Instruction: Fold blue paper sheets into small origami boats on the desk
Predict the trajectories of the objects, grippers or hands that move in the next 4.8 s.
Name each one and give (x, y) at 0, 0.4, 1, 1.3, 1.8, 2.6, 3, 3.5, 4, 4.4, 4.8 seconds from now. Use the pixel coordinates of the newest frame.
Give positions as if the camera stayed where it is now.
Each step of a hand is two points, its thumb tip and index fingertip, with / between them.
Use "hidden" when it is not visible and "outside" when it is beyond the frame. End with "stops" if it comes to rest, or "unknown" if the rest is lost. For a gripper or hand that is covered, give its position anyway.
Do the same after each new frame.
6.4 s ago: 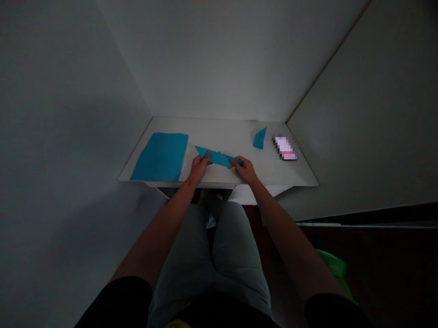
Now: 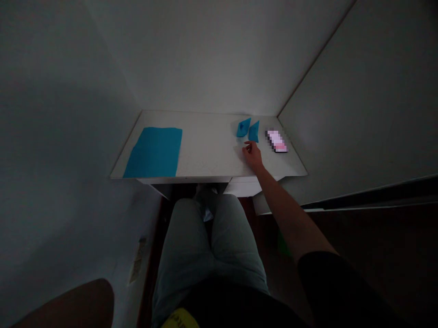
blue paper sheet: (155, 151) (155, 151) (156, 151) (159, 147) (201, 141) (213, 157) (215, 152) (214, 152) (219, 154) stops
right hand: (243, 149)/(244, 144) (243, 148)/(244, 144) (242, 148)/(243, 144) (242, 148)/(242, 144) (240, 148)/(241, 143) (230, 170)/(223, 167) (232, 159)/(234, 165) (234, 161)/(237, 144) (214, 165)/(210, 155) (231, 159)/(229, 149) (232, 160)/(238, 146)

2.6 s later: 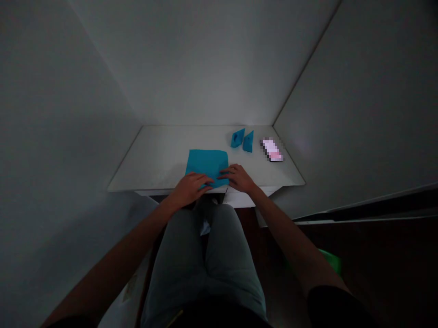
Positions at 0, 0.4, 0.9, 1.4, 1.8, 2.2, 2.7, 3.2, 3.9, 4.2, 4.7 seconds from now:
blue paper sheet: (207, 168) (210, 163) (210, 163) (215, 164) (215, 165) (216, 165) (215, 164) (217, 171) (215, 168) (216, 168) (215, 172)
left hand: (211, 189)/(212, 183) (196, 182)/(193, 173) (199, 173)/(189, 155) (200, 174)/(205, 166) (199, 172)/(203, 165) (204, 174)/(196, 161) (198, 171)/(198, 164) (199, 171)/(203, 165) (205, 178)/(204, 166) (208, 184)/(209, 169) (206, 187)/(211, 181)
right hand: (225, 181)/(218, 178) (226, 170)/(229, 176) (229, 171)/(231, 154) (208, 175)/(205, 166) (227, 169)/(225, 160) (227, 170)/(234, 156) (225, 175)/(227, 161) (227, 188)/(223, 180) (214, 179)/(212, 169) (220, 174)/(218, 163) (222, 174)/(217, 168)

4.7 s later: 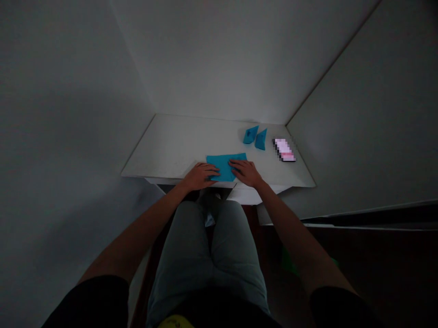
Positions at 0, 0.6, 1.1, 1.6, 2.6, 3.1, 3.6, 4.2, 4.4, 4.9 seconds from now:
left hand: (217, 180)/(221, 175) (227, 173)/(227, 166) (220, 171)/(231, 169) (222, 175)/(226, 170) (213, 178)/(216, 170) (208, 172)/(209, 172) (205, 175)/(208, 174) (205, 166)/(204, 162) (208, 175)/(207, 169) (214, 175)/(217, 170)
right hand: (232, 170)/(227, 163) (231, 171)/(229, 164) (234, 167)/(234, 158) (236, 168)/(231, 159) (235, 170)/(232, 165) (235, 166)/(235, 165) (234, 171)/(232, 169) (237, 167)/(235, 158) (234, 172)/(233, 161) (232, 173)/(227, 167)

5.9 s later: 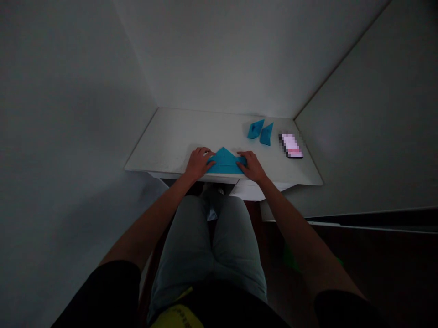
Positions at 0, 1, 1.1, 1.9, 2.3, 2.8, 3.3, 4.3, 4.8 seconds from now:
blue paper sheet: (224, 162) (223, 171) (224, 166) (217, 157) (219, 160) (219, 156) (218, 157) (216, 157) (222, 159)
left hand: (213, 162)/(216, 156) (208, 176)/(213, 171) (210, 165)/(210, 164) (205, 151)/(200, 144) (208, 152)/(203, 144) (199, 153)/(206, 149) (202, 155)/(206, 148) (203, 157)/(205, 150) (205, 158)/(208, 155)
right hand: (238, 162)/(236, 154) (239, 160)/(234, 153) (244, 157)/(236, 153) (240, 163)/(234, 157) (239, 166)/(233, 161) (238, 162)/(237, 162) (239, 166)/(234, 161) (235, 167)/(229, 163) (238, 161)/(237, 159)

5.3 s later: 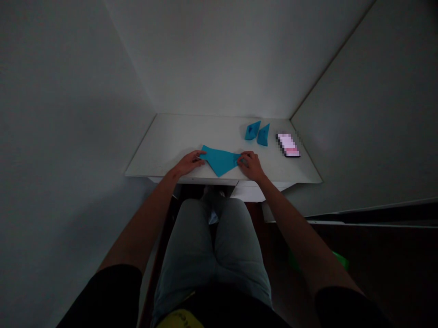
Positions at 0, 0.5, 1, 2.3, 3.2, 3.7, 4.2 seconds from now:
left hand: (204, 163)/(206, 155) (206, 161)/(208, 160) (211, 158)/(205, 148) (208, 155)/(209, 152) (212, 158)/(210, 155) (208, 157)/(211, 153) (211, 160)/(210, 157)
right hand: (238, 162)/(237, 161) (242, 156)/(241, 158) (241, 159)/(245, 148) (242, 157)/(242, 155) stops

